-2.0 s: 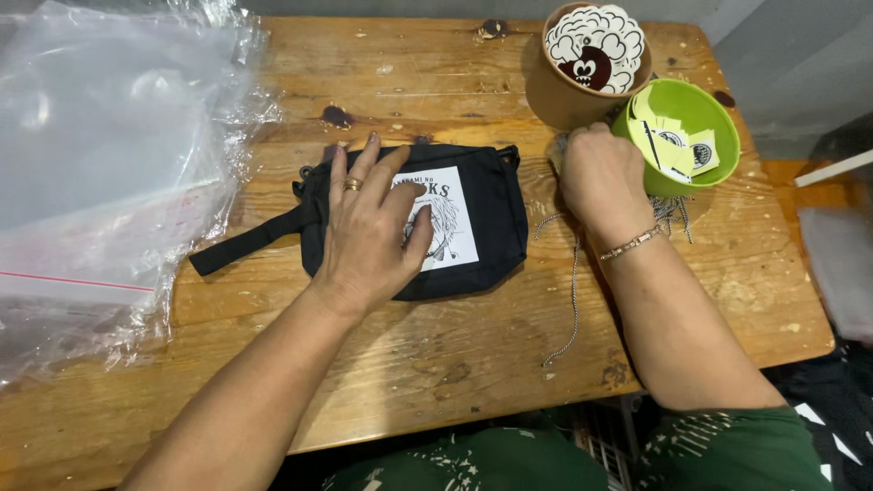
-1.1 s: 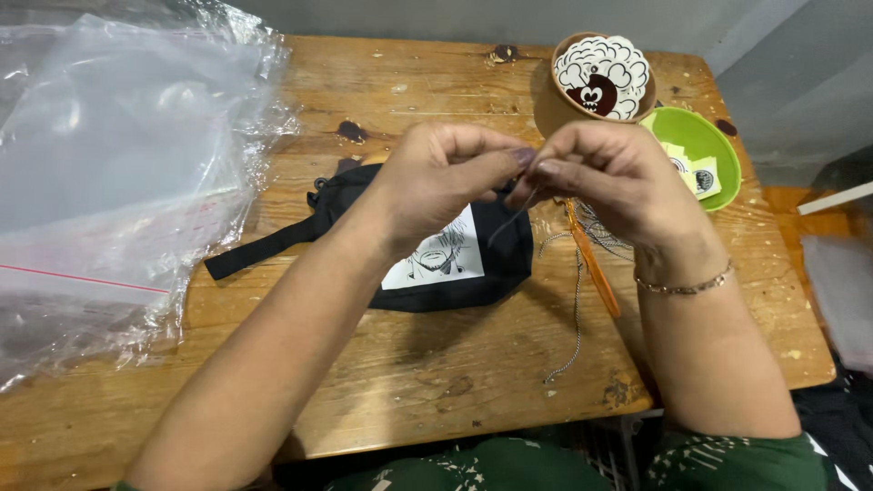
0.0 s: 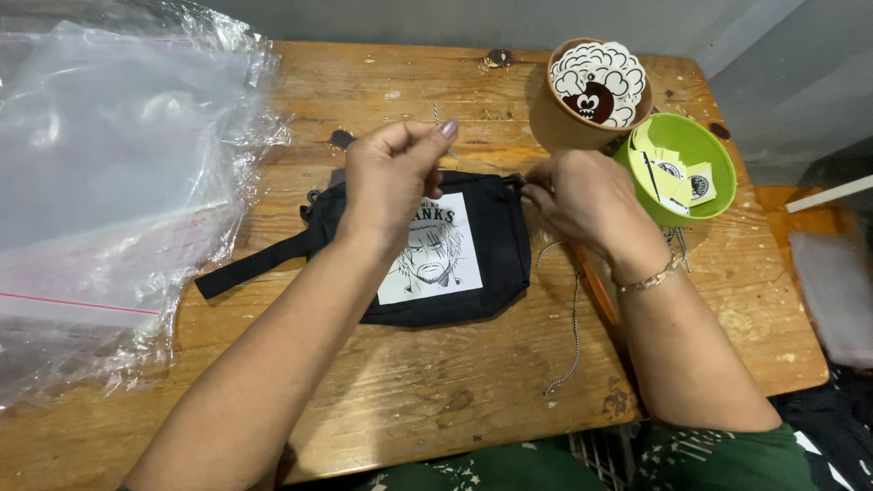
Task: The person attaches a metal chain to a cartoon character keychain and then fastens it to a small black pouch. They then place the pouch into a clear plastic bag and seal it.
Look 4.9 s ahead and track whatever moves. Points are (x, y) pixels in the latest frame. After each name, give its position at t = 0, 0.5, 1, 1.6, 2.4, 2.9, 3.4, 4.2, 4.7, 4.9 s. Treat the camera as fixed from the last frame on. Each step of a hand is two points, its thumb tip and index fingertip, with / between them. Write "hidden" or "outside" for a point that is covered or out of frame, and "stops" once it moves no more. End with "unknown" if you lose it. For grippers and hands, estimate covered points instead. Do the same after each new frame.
short metal ball chain: (442, 134) (474, 156) (641, 78) (659, 61) (687, 35) (558, 182) (474, 169) (493, 159) stops
cartoon skull-and-crossbones tag: (589, 102) (589, 102) (589, 102) (596, 98) (622, 67) (487, 175) (443, 223) (434, 196) stops
left hand: (453, 127)/(449, 133) (476, 147)/(468, 160) (495, 142)/(485, 160) (567, 93)/(597, 59) (623, 64)/(626, 30) (494, 153)/(473, 97) (467, 191)/(464, 206) (433, 179)/(425, 122) (441, 177)/(438, 158) (440, 182)/(435, 155)
right hand: (527, 192)/(524, 189) (481, 173)/(478, 188) (625, 84)/(626, 79) (606, 89)/(632, 55) (652, 33)/(668, 36) (561, 171)/(555, 177) (476, 172)/(462, 162) (476, 168)/(490, 164) (458, 177)/(467, 170) (458, 170)/(466, 175)

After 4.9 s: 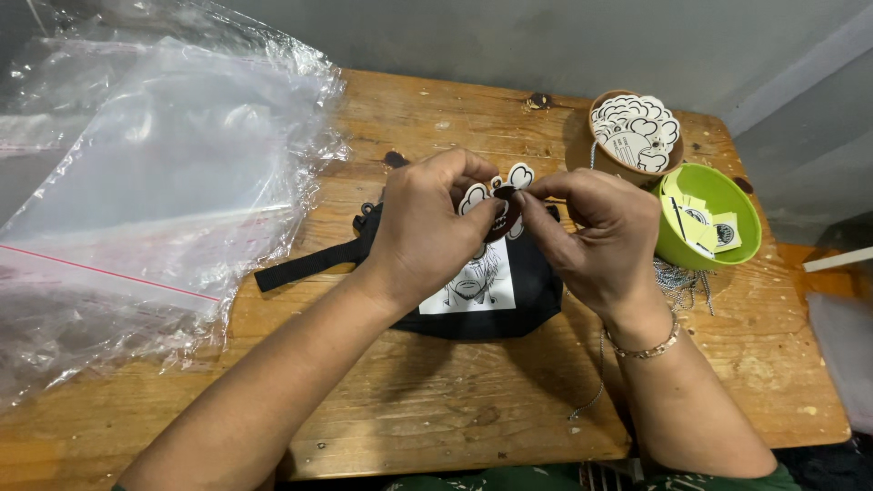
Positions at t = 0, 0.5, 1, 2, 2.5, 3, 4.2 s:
short metal ball chain: (557, 184) (554, 183) (554, 179) (545, 181) (553, 185) (546, 191) (490, 206)
cartoon skull-and-crossbones tag: (496, 211) (502, 205) (503, 197) (509, 199) (510, 221) (516, 240) (484, 246)
left hand: (498, 203)/(497, 178) (504, 201)/(503, 184) (500, 202)/(504, 184) (511, 209)/(525, 178) (508, 179)/(517, 169) (506, 202)/(510, 197) (460, 168)/(468, 174)
right hand: (519, 193)/(526, 198) (516, 197)/(519, 198) (506, 187)/(511, 193) (521, 181)/(522, 174) (515, 186)/(518, 173) (507, 207)/(513, 188) (499, 214)/(477, 210)

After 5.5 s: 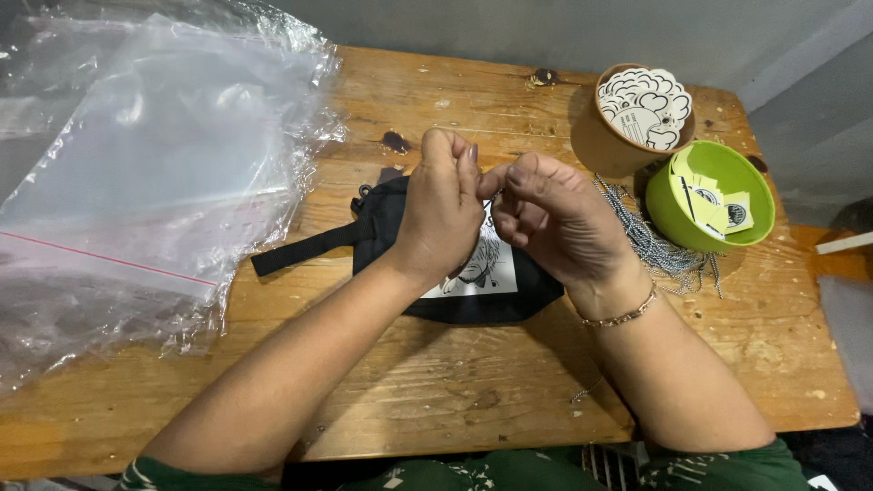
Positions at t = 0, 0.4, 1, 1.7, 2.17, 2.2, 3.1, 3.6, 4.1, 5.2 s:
black pouch with white printed patch: (461, 254) (461, 254) (461, 254) (461, 254) (466, 256) (465, 255) (505, 240) (501, 239) (501, 240) (525, 233)
short metal ball chain: (491, 175) (481, 192) (497, 178) (548, 256) (478, 241) (472, 237) (456, 191) (456, 189) (459, 188) (460, 177)
cartoon skull-and-crossbones tag: (479, 244) (467, 254) (480, 234) (511, 243) (513, 274) (506, 267) hidden hidden hidden hidden
left hand: (464, 147)/(464, 160) (461, 144)/(461, 157) (479, 149)/(484, 166) (483, 135)/(478, 161) (441, 204)/(426, 190) (441, 201)/(428, 191) (415, 178)/(415, 178) (412, 179)/(411, 167) (409, 194)/(404, 199) (456, 188)/(447, 162)
right hand: (510, 175)/(522, 193) (502, 211)/(499, 170) (513, 184)/(512, 163) (556, 273)/(564, 281) (483, 247)/(496, 254) (471, 247)/(480, 255) (459, 202)/(461, 199) (459, 195)/(463, 202) (460, 194)/(467, 201) (464, 173)/(461, 171)

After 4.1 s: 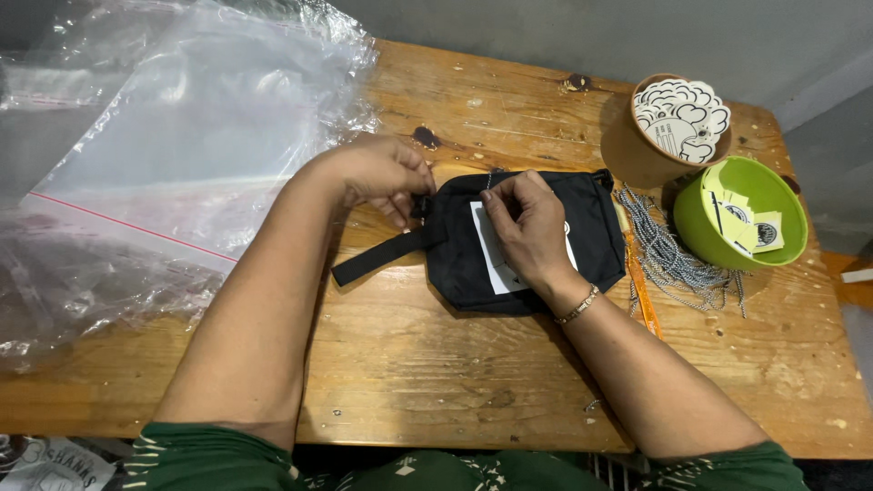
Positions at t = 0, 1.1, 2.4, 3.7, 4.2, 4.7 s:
black pouch with white printed patch: (525, 241) (552, 236) (554, 249) (520, 257) (496, 281) (463, 293)
short metal ball chain: (487, 187) (492, 175) (492, 197) (499, 196) (580, 247) (560, 223)
cartoon skull-and-crossbones tag: hidden hidden hidden (521, 248) (557, 283) (568, 266)
left hand: (436, 190)/(430, 194) (485, 187)/(477, 161) (468, 193)/(474, 195) (442, 238)/(435, 218) (490, 225)/(472, 209) (503, 193)/(477, 199)
right hand: (488, 194)/(493, 201) (497, 172)/(494, 170) (498, 202)/(492, 188) (504, 195)/(498, 195) (586, 250)/(581, 269) (555, 221)/(569, 250)

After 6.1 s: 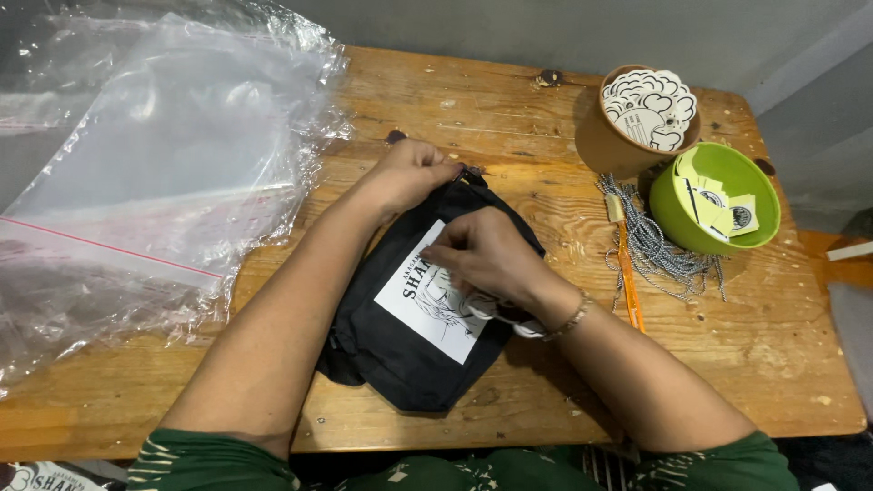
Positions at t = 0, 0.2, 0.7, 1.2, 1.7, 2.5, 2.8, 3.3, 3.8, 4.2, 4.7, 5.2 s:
black pouch with white printed patch: (436, 292) (437, 292) (441, 287) (440, 287) (440, 287) (439, 288) (439, 298) (456, 293) (455, 290) (460, 282) (480, 269) (492, 267)
short metal ball chain: (424, 256) (425, 234) (427, 220) hidden hidden hidden hidden (449, 203) (453, 199) (465, 193) (481, 178) (490, 158)
cartoon skull-and-crossbones tag: (501, 308) (488, 308) (485, 296) (483, 296) (482, 296) (481, 297) (484, 306) (499, 290) (499, 288) (506, 278) (513, 250) (517, 233)
left hand: (452, 172)/(447, 181) (456, 179)/(452, 179) (422, 188)/(413, 165) (442, 193)/(445, 183) (457, 190)/(463, 182) (462, 168)/(456, 181) (454, 187)/(450, 192) (436, 186)/(432, 198) (434, 195)/(438, 198) (431, 184)/(429, 186) (458, 174)/(460, 176) (478, 162)/(481, 158)
right hand: (428, 257)/(431, 265) (429, 228)/(428, 232) (429, 220)/(432, 223) (441, 221)/(443, 228) (444, 219)/(448, 230) (442, 218)/(445, 229) (432, 223)/(434, 230) (449, 204)/(449, 218) (453, 201)/(451, 212) (464, 195)/(460, 205) (481, 181)/(475, 185) (493, 158)/(480, 150)

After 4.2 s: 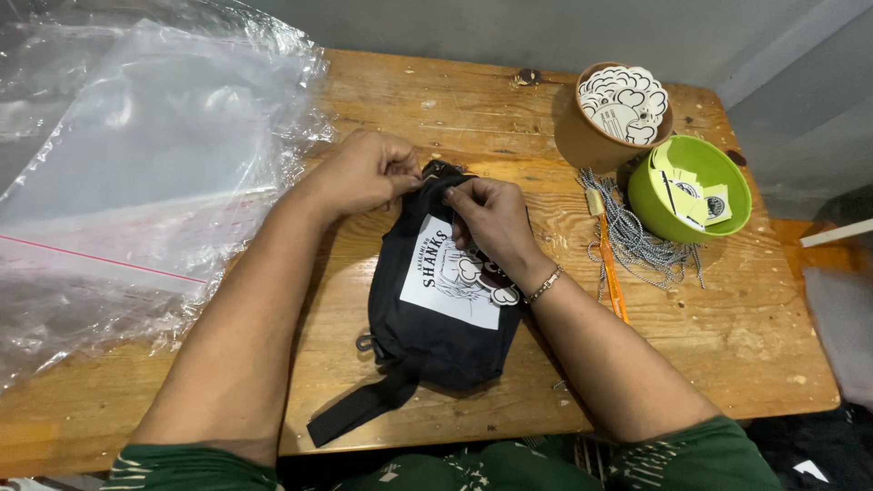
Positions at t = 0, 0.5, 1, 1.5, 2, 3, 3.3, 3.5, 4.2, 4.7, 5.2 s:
black pouch with white printed patch: (447, 280) (467, 266) (478, 264) (487, 276) (497, 280) (499, 279) (500, 281) (499, 281) stops
short metal ball chain: (449, 191) (463, 176) (471, 156) (465, 166) (459, 186) (449, 186) (447, 196) stops
cartoon skull-and-crossbones tag: (492, 274) (497, 246) (500, 228) (506, 236) (508, 245) (524, 242) (530, 239) stops
left hand: (415, 183)/(413, 185) (441, 173)/(444, 175) (460, 160)/(464, 156) (458, 171)/(463, 171) (452, 183)/(455, 190) (449, 187)/(446, 193) (451, 195)/(452, 206) (446, 191)/(449, 197) (436, 205)/(446, 198) (442, 195)/(443, 197) (443, 192)/(440, 192)
right hand: (447, 194)/(445, 204) (464, 178)/(458, 183) (474, 155)/(461, 148) (468, 171)/(464, 165) (468, 189)/(465, 184) (453, 183)/(454, 180) (452, 195)/(453, 187) (448, 196)/(450, 189) stops

